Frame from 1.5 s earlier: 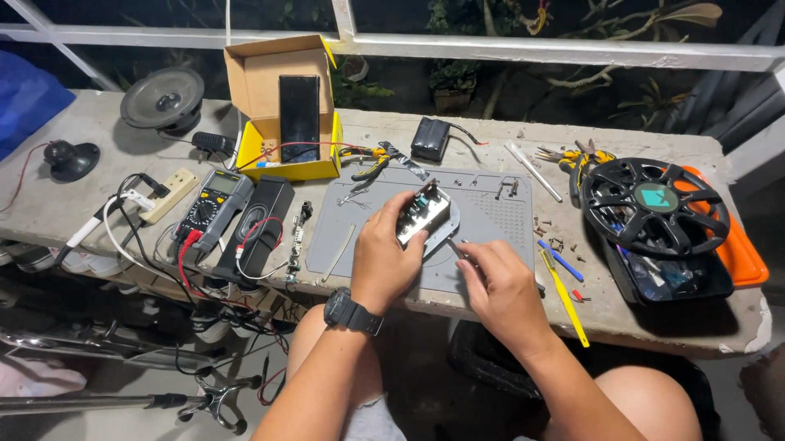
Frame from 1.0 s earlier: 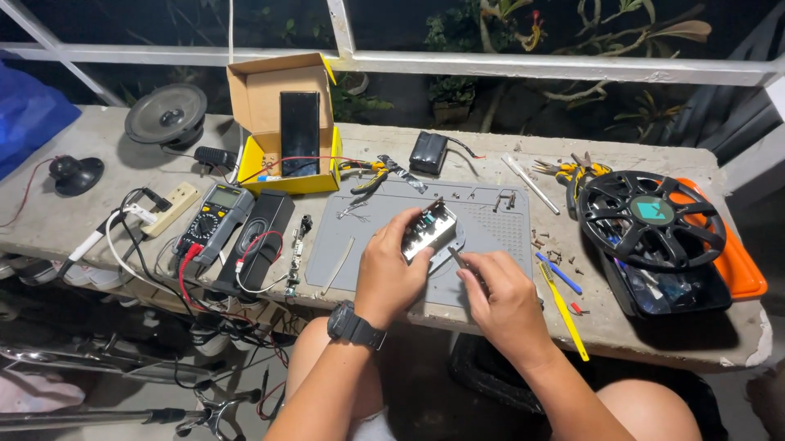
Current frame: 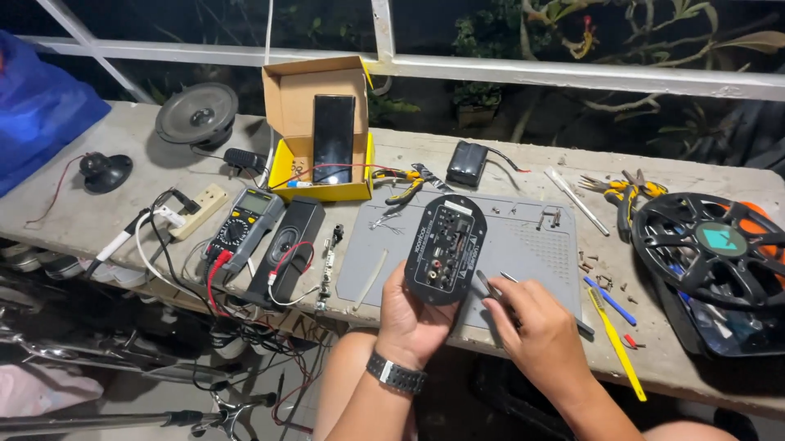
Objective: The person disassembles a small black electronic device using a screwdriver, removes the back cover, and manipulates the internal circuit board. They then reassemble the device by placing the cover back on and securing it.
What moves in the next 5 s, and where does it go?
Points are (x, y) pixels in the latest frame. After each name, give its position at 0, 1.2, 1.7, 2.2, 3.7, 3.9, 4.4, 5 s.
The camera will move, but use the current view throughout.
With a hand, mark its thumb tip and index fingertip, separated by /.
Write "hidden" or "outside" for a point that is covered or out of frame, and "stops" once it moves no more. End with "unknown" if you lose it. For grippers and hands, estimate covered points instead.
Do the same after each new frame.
black oval amplifier module with circuit board: (445, 249) (483, 285) (478, 289) (476, 290) (484, 289) (485, 291) (469, 313) (480, 321)
black-handled screwdriver: (549, 306) (577, 311) stops
left hand: (421, 256)/(438, 249) (488, 321)/(489, 294) (469, 319)/(480, 290) (466, 319)/(477, 293) (481, 319)/(486, 296) (482, 320)/(491, 298) (428, 305)/(431, 265) (443, 311)/(447, 269)
right hand: (489, 304)/(490, 284) (473, 356)/(523, 276) (479, 351)/(524, 284) (475, 349)/(522, 283) (481, 348)/(524, 281) (484, 349)/(524, 283) (466, 386)/(500, 291) (457, 362)/(501, 287)

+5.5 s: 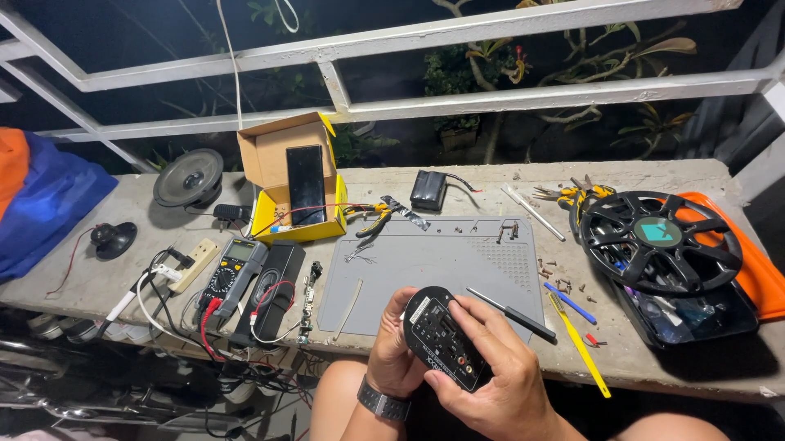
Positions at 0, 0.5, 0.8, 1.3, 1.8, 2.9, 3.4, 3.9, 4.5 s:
black oval amplifier module with circuit board: (445, 338) (447, 332) (455, 332) (462, 320) (433, 312) (436, 309) (436, 310) (429, 303) (458, 312)
left hand: (410, 329)/(415, 293) (414, 326)/(416, 289) (468, 357)/(449, 304) (481, 406)/(407, 268) (468, 353)/(377, 272) (465, 333)/(389, 276) (467, 332)/(389, 278) (466, 339)/(377, 267) (484, 355)/(396, 277)
right hand: (431, 371)/(455, 303) (430, 366)/(456, 299) (461, 374)/(475, 279) (470, 361)/(483, 298) (472, 384)/(463, 299) (477, 334)/(465, 307) (478, 330)/(467, 308) (473, 332)/(462, 309) (502, 307)/(482, 293)

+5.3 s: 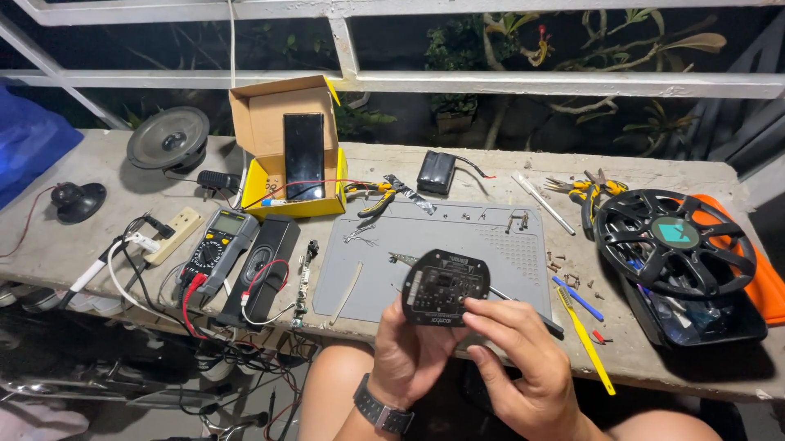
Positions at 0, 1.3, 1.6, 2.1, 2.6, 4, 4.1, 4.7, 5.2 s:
black oval amplifier module with circuit board: (444, 290) (448, 314) (436, 326) (439, 327) (431, 324) (457, 330) (459, 331) (468, 345) (467, 349)
left hand: (405, 298)/(440, 275) (396, 286)/(436, 263) (385, 288)/(432, 287) (390, 286)/(433, 289) (383, 290)/(421, 284) (450, 323)/(438, 261) (446, 316)/(440, 261) (455, 321)/(460, 269) (465, 324)/(470, 271)
right hand: (473, 347)/(467, 319) (436, 355)/(474, 292) (417, 387)/(454, 302) (418, 394)/(458, 305) (420, 386)/(452, 302) (474, 317)/(478, 286) (483, 311)/(485, 287) (480, 325)/(484, 322) (485, 329)/(495, 332)

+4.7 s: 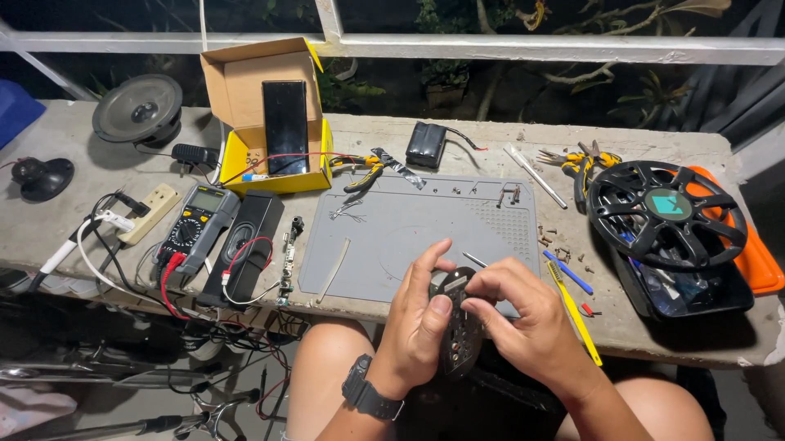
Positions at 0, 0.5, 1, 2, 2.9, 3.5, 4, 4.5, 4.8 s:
black oval amplifier module with circuit board: (455, 321) (454, 325) (451, 323) (463, 286) (460, 289) (446, 273) (442, 276) (437, 278) (428, 271)
left hand: (442, 297)/(448, 245) (452, 300)/(458, 246) (436, 286)/(447, 243) (489, 325)/(440, 249) (465, 317)/(427, 237) (459, 320)/(408, 227) (463, 321)/(420, 235) (462, 321)/(412, 232) (452, 313)/(397, 225)
right hand: (467, 300)/(472, 298) (473, 305)/(482, 308) (467, 303)/(469, 292) (494, 301)/(484, 271) (509, 262)/(483, 269) (487, 288)/(472, 251) (485, 290)/(471, 262) (475, 324)/(477, 274) (553, 264)/(532, 255)

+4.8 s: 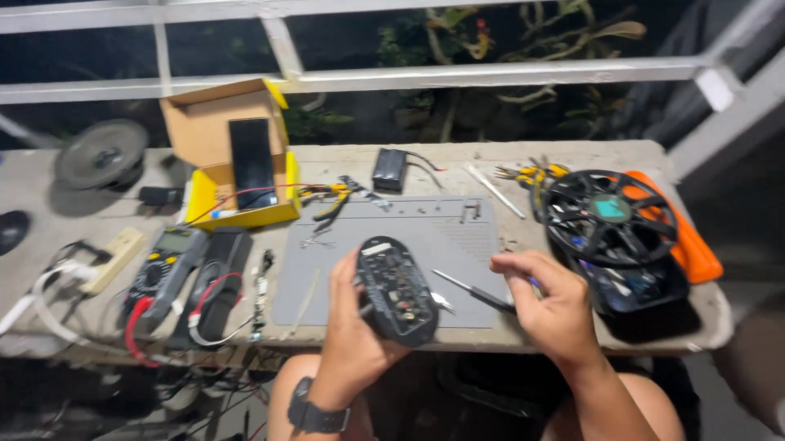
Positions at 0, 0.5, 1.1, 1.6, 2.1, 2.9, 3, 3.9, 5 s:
black oval amplifier module with circuit board: (396, 290) (373, 291) (358, 276) (405, 272) (405, 276) (409, 276) (409, 276) (409, 276) (403, 283)
black-handled screwdriver: (476, 293) (476, 292) (451, 299) (496, 242) (504, 276) (478, 275) (478, 277) (468, 276) (460, 304)
left hand: (422, 329)/(363, 248) (405, 332)/(351, 252) (391, 317)/(320, 246) (439, 303)/(358, 245) (433, 306)/(368, 244) (435, 311)/(374, 245) (436, 312)/(374, 244) (435, 312)/(371, 245) (440, 312)/(372, 251)
right hand: (513, 272)/(493, 265) (475, 304)/(467, 282) (438, 303)/(431, 281) (509, 262)/(490, 224) (513, 272)/(511, 260) (479, 276)/(510, 236) (473, 283)/(505, 241) (462, 280)/(488, 242) (436, 311)/(446, 298)

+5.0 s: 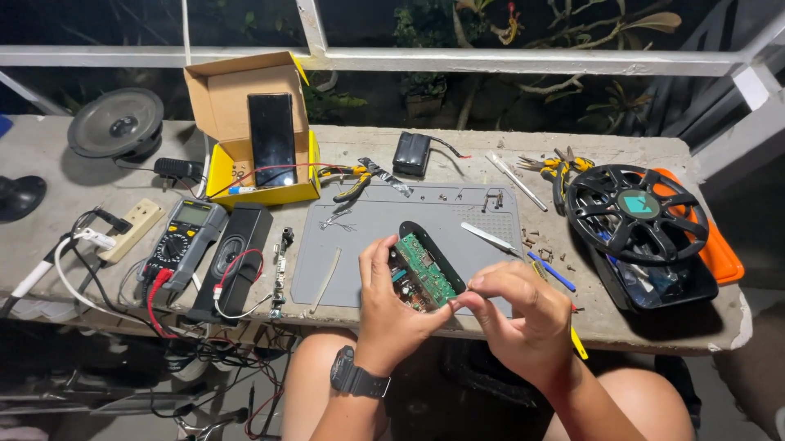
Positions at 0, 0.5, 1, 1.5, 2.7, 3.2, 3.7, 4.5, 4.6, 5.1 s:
black oval amplifier module with circuit board: (424, 269) (434, 269) (441, 279) (445, 281) (431, 275) (429, 275) (425, 271) (415, 268) (414, 267) (412, 261)
black-handled screwdriver: (492, 292) (490, 291) (506, 336) (501, 340) (499, 327) (499, 317) (490, 314) hidden hidden hidden
left hand: (460, 299)/(395, 236) (462, 305)/(406, 234) (458, 318)/(423, 242) (452, 318)/(430, 247) (451, 311)/(409, 240) (449, 309)/(403, 238) (446, 307)/(395, 236) (445, 301)/(381, 233) stops
right hand: (463, 298)/(476, 286) (480, 300)/(487, 278) (499, 343)/(487, 322) (485, 340)/(467, 346) (491, 320)/(487, 351) (478, 316)/(516, 320) (489, 312)/(492, 316) (473, 296)/(471, 299) (471, 294)/(465, 295) (448, 301)/(450, 301)

